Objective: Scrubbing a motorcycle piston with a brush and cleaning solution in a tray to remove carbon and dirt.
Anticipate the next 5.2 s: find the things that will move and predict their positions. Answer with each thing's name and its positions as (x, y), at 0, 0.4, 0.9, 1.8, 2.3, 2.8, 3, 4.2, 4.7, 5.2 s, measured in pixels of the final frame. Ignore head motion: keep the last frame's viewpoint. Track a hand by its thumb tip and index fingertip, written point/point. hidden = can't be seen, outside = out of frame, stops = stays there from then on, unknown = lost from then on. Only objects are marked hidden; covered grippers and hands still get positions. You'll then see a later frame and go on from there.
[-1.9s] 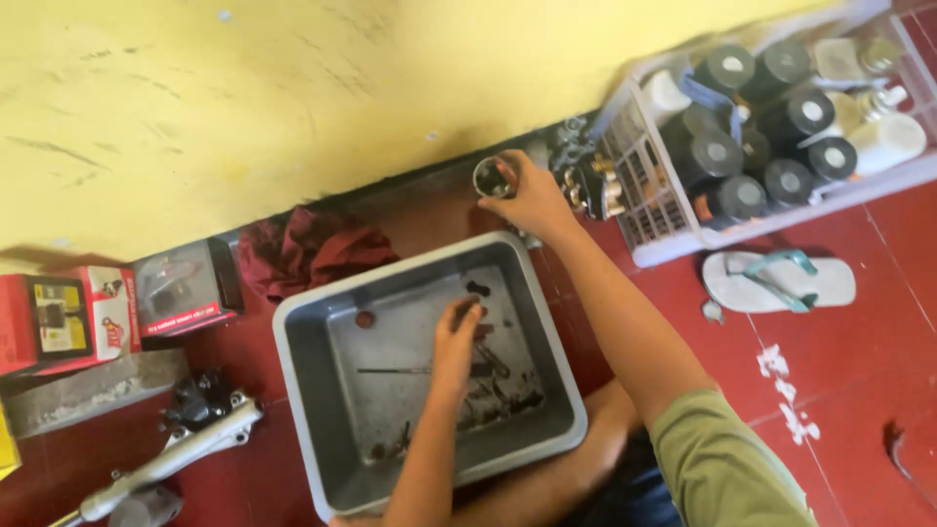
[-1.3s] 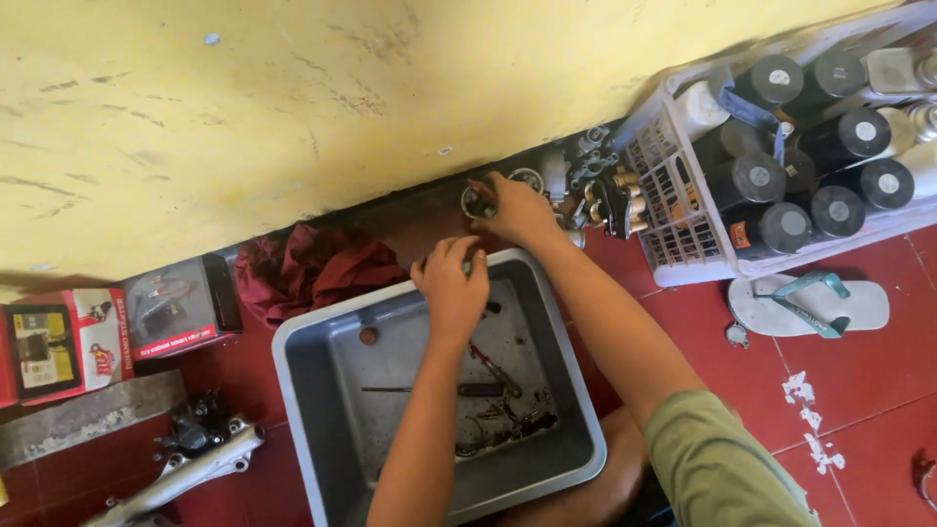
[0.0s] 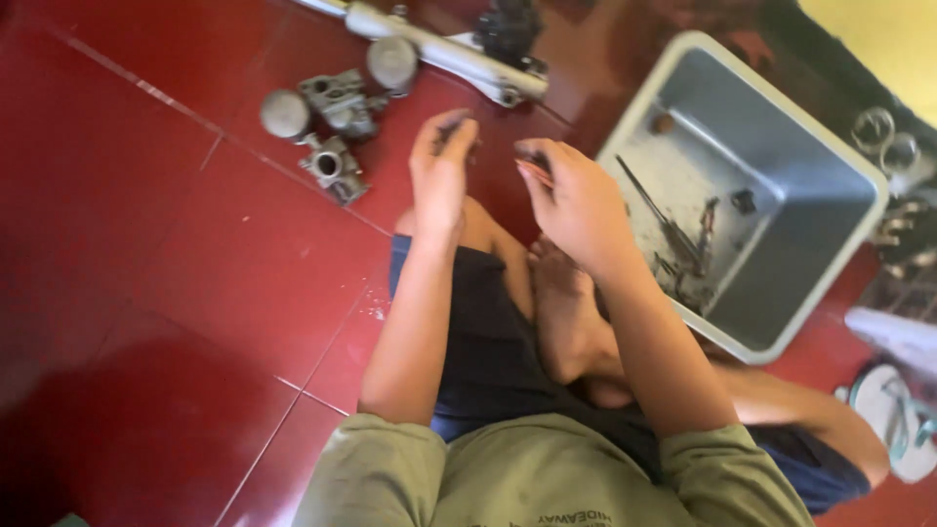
metal motorcycle piston: (391, 63) (391, 63) (469, 91) (495, 205) (474, 198) (495, 210) (476, 202) (479, 224) (472, 214) (474, 216)
orange-handled brush: (533, 167) (500, 87) (485, 87) (545, 213) (582, 180) (571, 205) (550, 207) (523, 234) stops
left hand: (475, 125)/(471, 113) (446, 136)/(451, 126) (434, 128)/(435, 118) (474, 194)/(474, 176) (507, 220)/(465, 164) (517, 245)/(482, 167) (456, 201)/(463, 162) (448, 182)/(479, 185) stops
right hand: (528, 169)/(526, 152) (508, 119)/(503, 56) (466, 119)/(485, 59) (518, 185)/(524, 206) (594, 150)/(569, 166) (549, 207)/(552, 199) (548, 209)/(537, 206) (504, 223)/(501, 217) (500, 223)/(502, 232) (496, 222)/(499, 228)

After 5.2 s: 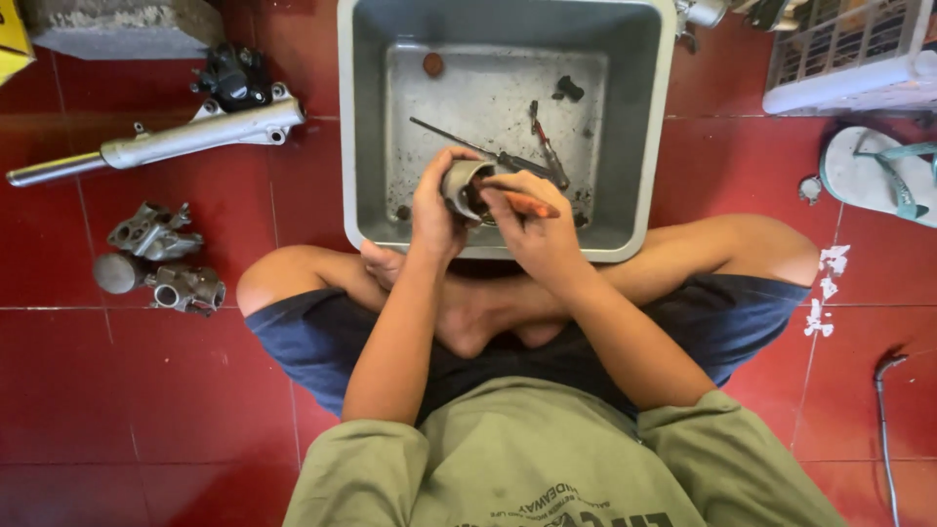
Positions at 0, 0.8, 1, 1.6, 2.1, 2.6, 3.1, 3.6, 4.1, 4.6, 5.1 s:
orange-handled brush: (517, 201) (532, 197) (537, 197) (528, 205) (527, 205) (540, 197) (542, 192) (525, 194) (538, 192) (547, 193) (536, 184)
right hand: (493, 191)/(495, 198) (506, 187)/(503, 199) (509, 190)/(505, 199) (502, 193)/(503, 204) (506, 194)/(500, 199) (512, 182)/(504, 188) (508, 180)/(503, 190) (500, 179)/(500, 190) (505, 178)/(501, 188) (507, 177)/(500, 183) (520, 171)/(516, 175)

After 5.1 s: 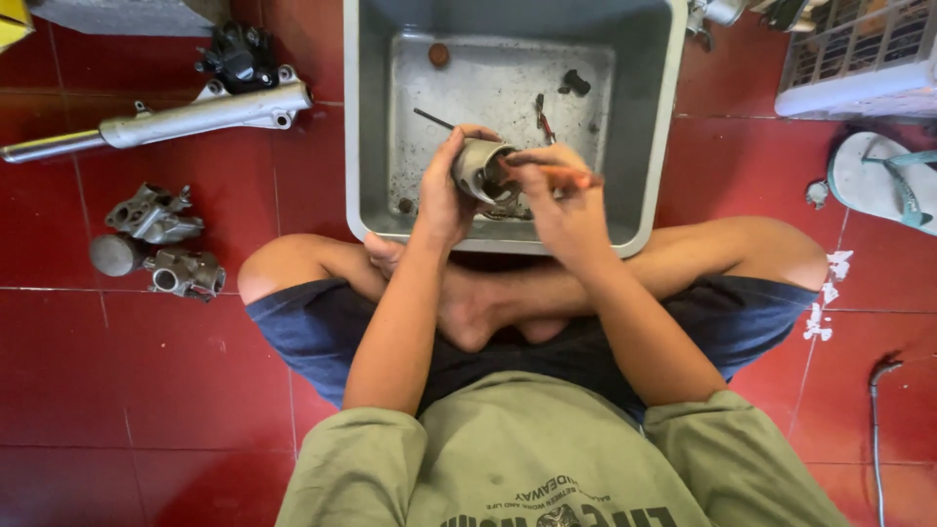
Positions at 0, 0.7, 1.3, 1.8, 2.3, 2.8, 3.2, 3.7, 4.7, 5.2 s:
orange-handled brush: (546, 174) (548, 140) (537, 147) (542, 151) (543, 149) (553, 165) (558, 159) (544, 166) (540, 159) (556, 164)
right hand: (531, 160)/(526, 165) (558, 149)/(561, 140) (547, 155)/(559, 134) (548, 158)/(550, 149) (583, 143)/(568, 143) (558, 161)/(555, 160) (554, 151)/(552, 153) (546, 159)/(541, 147) (531, 155)/(541, 143) (538, 160)/(550, 150)

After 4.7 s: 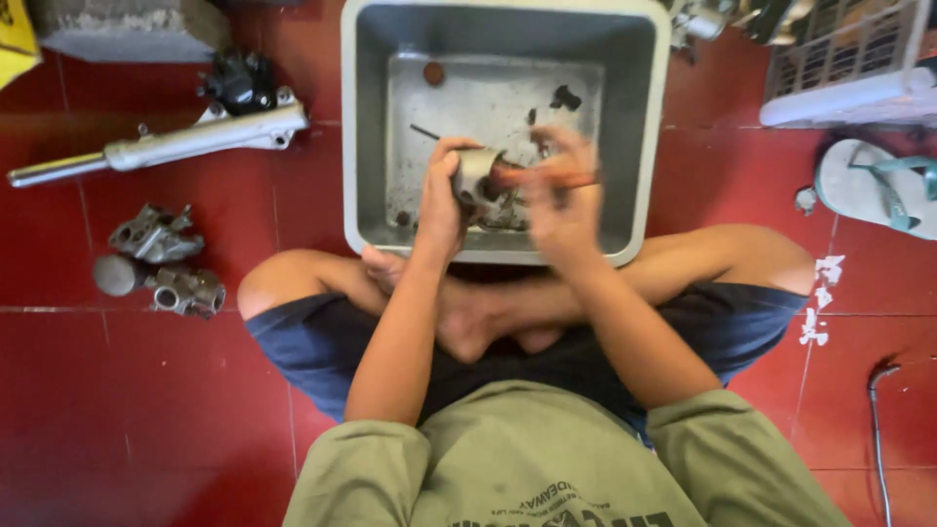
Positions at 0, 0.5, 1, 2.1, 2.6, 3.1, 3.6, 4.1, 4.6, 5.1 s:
metal motorcycle piston: (477, 177) (484, 184) (473, 180) (486, 187) (483, 189) (480, 190) (481, 189) (476, 186) (489, 195) (471, 166)
orange-handled brush: (537, 176) (553, 180) (526, 195) (541, 194) (550, 196) (539, 199) (542, 195) (573, 191) (544, 201) (640, 161)
left hand: (451, 154)/(476, 144) (454, 161)/(480, 150) (453, 156)/(478, 148) (461, 157)/(485, 151) (458, 158)/(481, 152) (458, 160)/(484, 152) (455, 163)/(481, 157) (448, 148)/(476, 151) (457, 162)/(483, 157) (456, 161)/(444, 136)
right hand: (528, 172)/(538, 160) (535, 177)/(547, 167) (518, 188)/(525, 187) (526, 185)/(536, 194) (524, 190)/(528, 207) (524, 191)/(528, 195) (524, 191)/(533, 200) (587, 184)/(578, 201) (516, 194)/(534, 209) (655, 146)/(642, 166)

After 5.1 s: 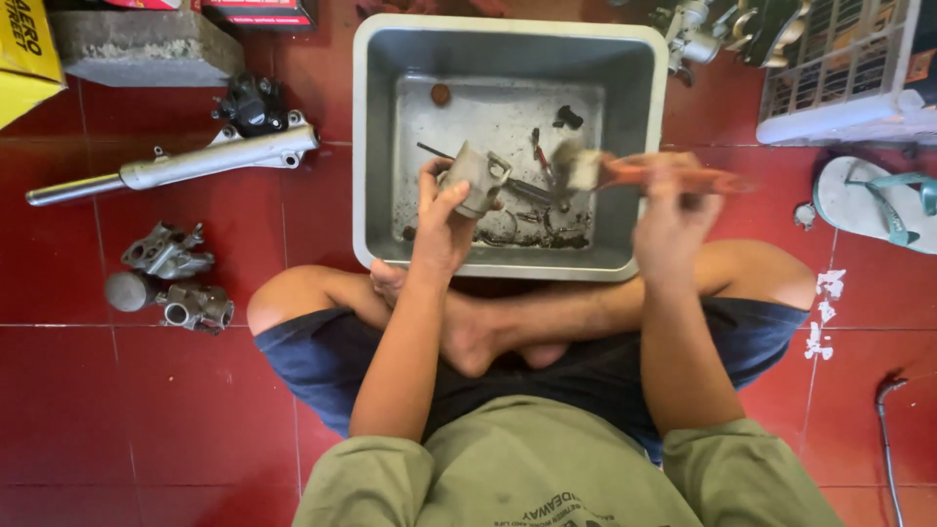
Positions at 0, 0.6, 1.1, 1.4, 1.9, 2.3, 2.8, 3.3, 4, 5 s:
metal motorcycle piston: (474, 180) (485, 199) (492, 215) (498, 217) (504, 229) (517, 231) (497, 227) (472, 211) (482, 197) (489, 194)
orange-handled brush: (638, 174) (570, 200) (540, 231) (562, 217) (533, 244) (562, 188) (559, 217) (507, 279) (531, 247) (534, 222)
left hand: (459, 176)/(447, 152) (442, 175)/(482, 168) (440, 189)/(493, 188) (447, 195)/(498, 195) (462, 212)/(508, 202) (476, 222)/(512, 207) (444, 212)/(496, 201) (405, 184)/(466, 179) (455, 180)/(480, 159) (464, 173)/(488, 174)
right hand: (652, 160)/(640, 179) (532, 202)/(538, 197) (521, 213)/(529, 219) (530, 223)/(530, 214) (526, 224)/(530, 222) (528, 212)/(541, 218) (529, 224)/(533, 229) (478, 273)/(505, 248) (516, 249)/(510, 246) (525, 254)/(510, 222)

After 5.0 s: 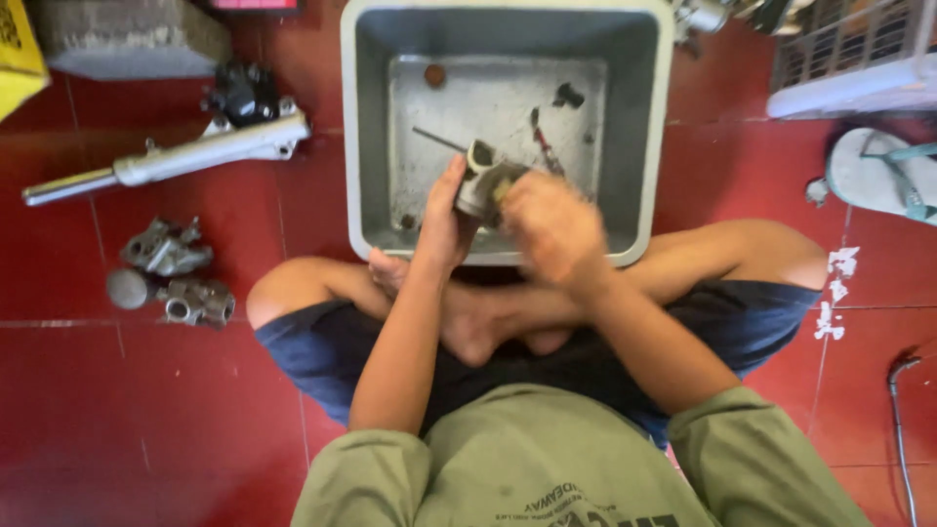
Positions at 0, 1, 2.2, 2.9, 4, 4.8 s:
orange-handled brush: (527, 212) (508, 247) (529, 219) (527, 241) (569, 188) (550, 185)
left hand: (458, 160)/(483, 160) (468, 158)/(485, 165) (455, 150)/(487, 146) (445, 145)/(483, 145) (438, 159)/(462, 138) (475, 181)/(461, 135)
right hand: (518, 246)/(503, 212) (527, 253)/(501, 218) (515, 220)/(513, 215) (504, 219)/(504, 212) (541, 186)/(539, 181) (509, 198)/(514, 164)

